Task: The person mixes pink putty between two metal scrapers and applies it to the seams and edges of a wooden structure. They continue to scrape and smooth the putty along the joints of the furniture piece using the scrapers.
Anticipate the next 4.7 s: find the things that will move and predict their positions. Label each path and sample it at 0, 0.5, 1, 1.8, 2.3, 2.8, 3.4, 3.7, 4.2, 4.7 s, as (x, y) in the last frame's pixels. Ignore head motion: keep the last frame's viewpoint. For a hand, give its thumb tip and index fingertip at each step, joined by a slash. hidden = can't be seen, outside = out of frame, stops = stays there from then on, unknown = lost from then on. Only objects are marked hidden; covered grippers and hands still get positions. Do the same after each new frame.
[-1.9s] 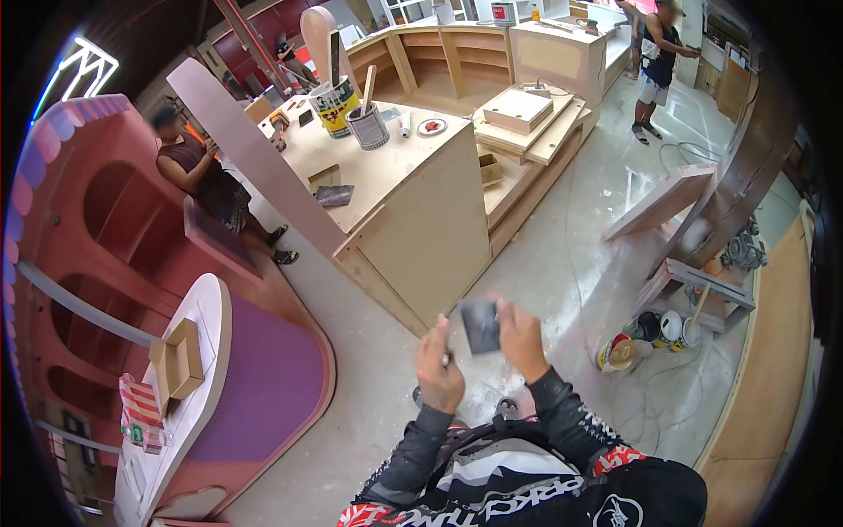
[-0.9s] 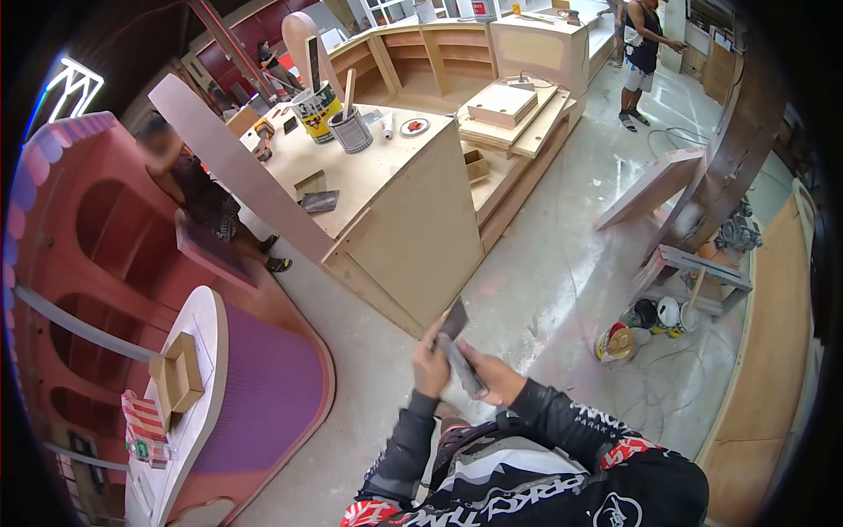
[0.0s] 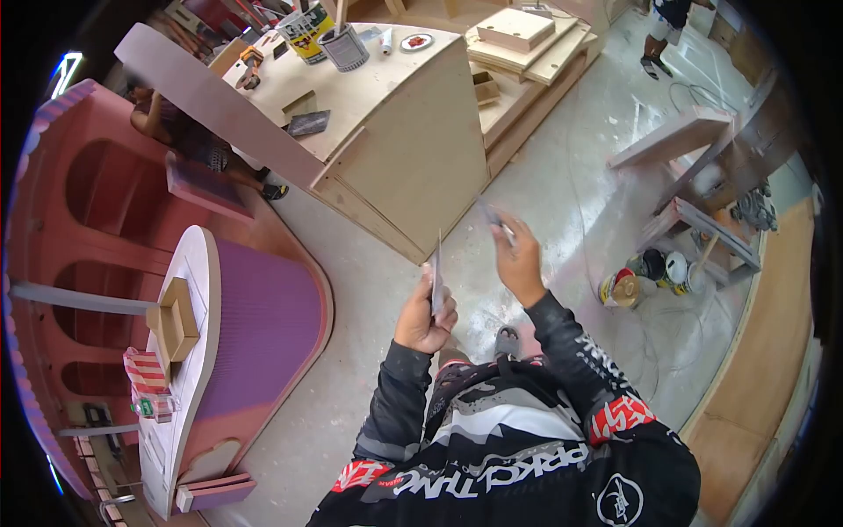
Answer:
metal putty scraper: (436, 277) (409, 255) (410, 257) (409, 277) (430, 293) (431, 301) (422, 274) (419, 278) (410, 276) (428, 267)
metal putty scraper: (493, 217) (460, 238) (434, 283) (442, 283) (450, 290) (470, 268) (447, 312) (447, 317) (468, 267) (442, 293)
left hand: (421, 271)/(436, 273) (376, 266)/(380, 246) (379, 265)/(389, 247) (384, 261)/(404, 259) (404, 271)/(415, 279) (405, 281)/(412, 290) (400, 284)/(407, 283) (396, 289)/(402, 282) (388, 287)/(395, 284) (406, 278)/(413, 275)
right hand: (491, 238)/(487, 214) (475, 278)/(459, 248) (452, 305)/(433, 280) (452, 311)/(431, 287) (464, 305)/(443, 286) (480, 294)/(468, 268) (463, 309)/(453, 283) (467, 314)/(454, 285) (477, 298)/(468, 272) (462, 307)/(448, 282)

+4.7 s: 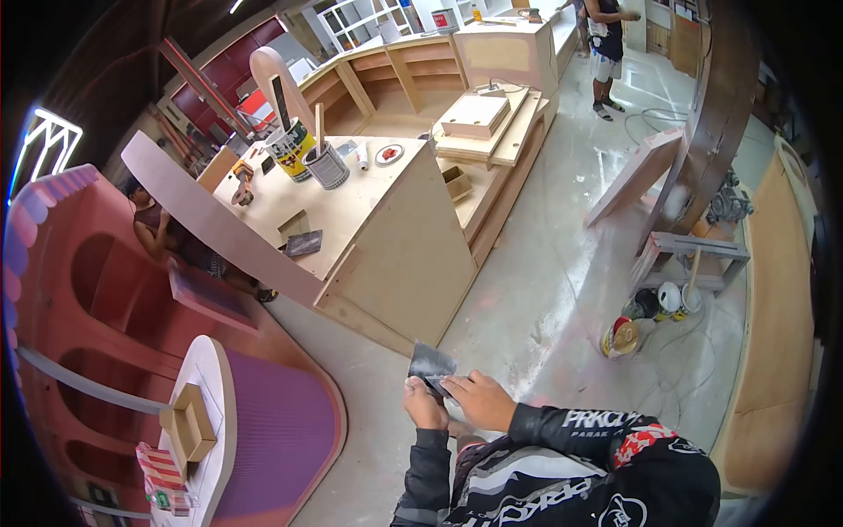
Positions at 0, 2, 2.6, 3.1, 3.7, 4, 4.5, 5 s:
metal putty scraper: (429, 365) (490, 389) (470, 363) (436, 362) (450, 361) (478, 368) (470, 362) (464, 367)
metal putty scraper: (444, 386) (485, 358) (478, 357) (463, 375) (460, 354) (475, 308) (473, 328) (470, 327)
left hand: (411, 378)/(417, 374) (483, 400)/(483, 374) (466, 378)/(465, 346) (446, 368)/(437, 342) (453, 366)/(442, 339) (464, 371)/(468, 343) (463, 365)/(466, 334) (461, 374)/(457, 346)
right hand: (464, 395)/(448, 376) (486, 375)/(485, 383) (491, 338)/(491, 346) (474, 349)/(480, 356) (467, 345)/(475, 350) (498, 298)/(498, 310) (492, 310)/(493, 324) (498, 309)/(493, 322)

